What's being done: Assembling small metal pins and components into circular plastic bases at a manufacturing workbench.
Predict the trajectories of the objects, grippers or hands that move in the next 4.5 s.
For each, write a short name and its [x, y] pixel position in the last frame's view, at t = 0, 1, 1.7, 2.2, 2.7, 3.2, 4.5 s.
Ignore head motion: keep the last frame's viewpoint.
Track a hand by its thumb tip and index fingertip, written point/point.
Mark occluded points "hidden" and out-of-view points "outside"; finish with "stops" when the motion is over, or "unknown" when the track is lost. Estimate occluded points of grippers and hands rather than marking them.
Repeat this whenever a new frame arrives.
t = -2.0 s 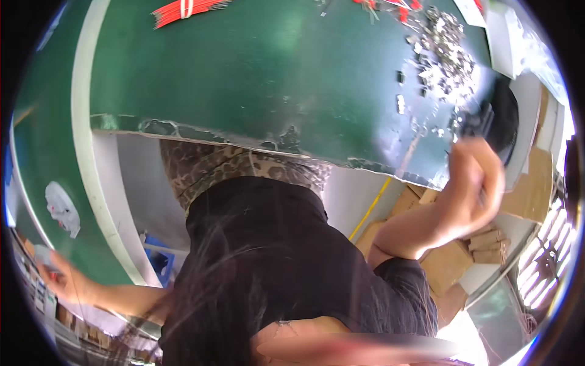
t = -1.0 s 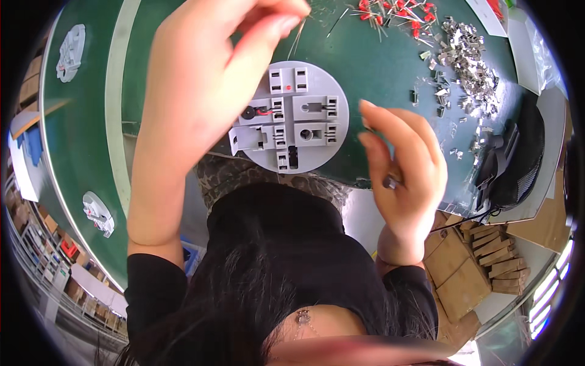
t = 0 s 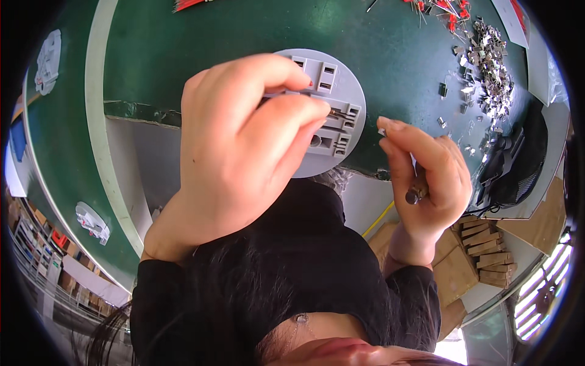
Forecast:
round grey plastic base: [306, 113] [306, 115] [315, 110] [305, 113] [313, 114] [317, 112] [325, 117]
small brown-handled pick tool: [418, 188] [408, 173] [403, 185] [453, 175] [409, 171] [406, 163] [425, 187]
small metal clip: [382, 132] [356, 119] [344, 112] [352, 120] hidden hidden hidden
small metal clip: hidden hidden hidden [441, 124] [373, 119] [372, 121] [362, 109]
left hand: [303, 115]/[316, 107] [289, 119]/[299, 110] [292, 109]/[302, 102] [302, 111]/[312, 107] [302, 104]/[310, 101] stops
right hand: [382, 136]/[392, 130] [386, 133]/[365, 110] [377, 142]/[358, 117] [437, 129]/[438, 113] [375, 128]/[380, 118] [366, 128]/[383, 131] [388, 149]/[369, 129]

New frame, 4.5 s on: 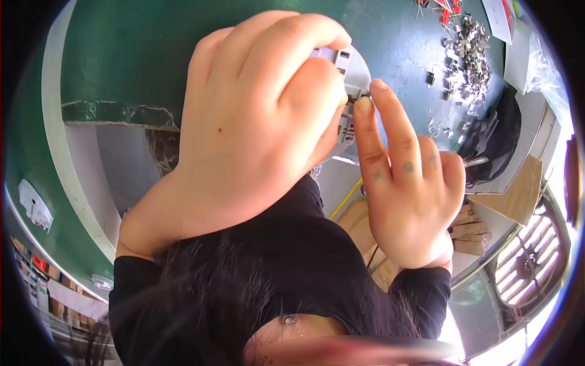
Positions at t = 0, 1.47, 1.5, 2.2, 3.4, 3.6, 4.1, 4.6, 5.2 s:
round grey plastic base: [320, 102] [45, 81] [32, 101] [22, 159] stops
round grey plastic base: [35, 204] [35, 204] [35, 204] hidden [320, 51] [320, 51] [320, 51] [305, 56] [297, 58]
small brown-handled pick tool: [425, 170] [464, 130] [464, 129] [476, 141] [474, 112] [458, 81] [432, 126] [443, 131] [433, 123]
small component with thin wire leads: hidden hidden hidden hidden hidden outside [384, 38] [373, 35] [360, 37]
small metal clip: [431, 78] [431, 78] [431, 78] [431, 78] [431, 78] [452, 51] [403, 72] [412, 63] [391, 57]
right hand: [385, 134]/[369, 115] [543, 210]/[499, 188] [543, 205]/[499, 185] [527, 217]/[493, 193] [450, 78]/[458, 82] [447, 61]/[452, 58] [394, 81]/[411, 77] [403, 75]/[424, 62] [380, 71]/[407, 50]

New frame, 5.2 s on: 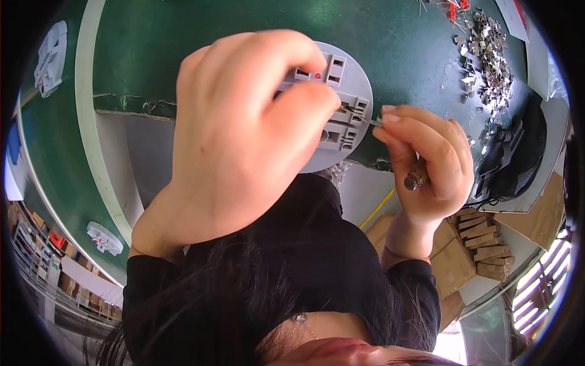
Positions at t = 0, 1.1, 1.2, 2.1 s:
round grey plastic base: [313, 107] [317, 112] [315, 113] [294, 119]
small brown-handled pick tool: [417, 176] [391, 186] [388, 185] [477, 132]
small component with thin wire leads: [347, 109] [341, 120] [340, 120] [334, 123]
small metal clip: [376, 123] [368, 124] [368, 124] [341, 129]
left hand: [300, 111]/[323, 96] [289, 114]/[300, 116] unknown
right hand: [374, 128]/[390, 113] [378, 138]/[371, 121] [375, 133]/[368, 118] [481, 126]/[481, 91]

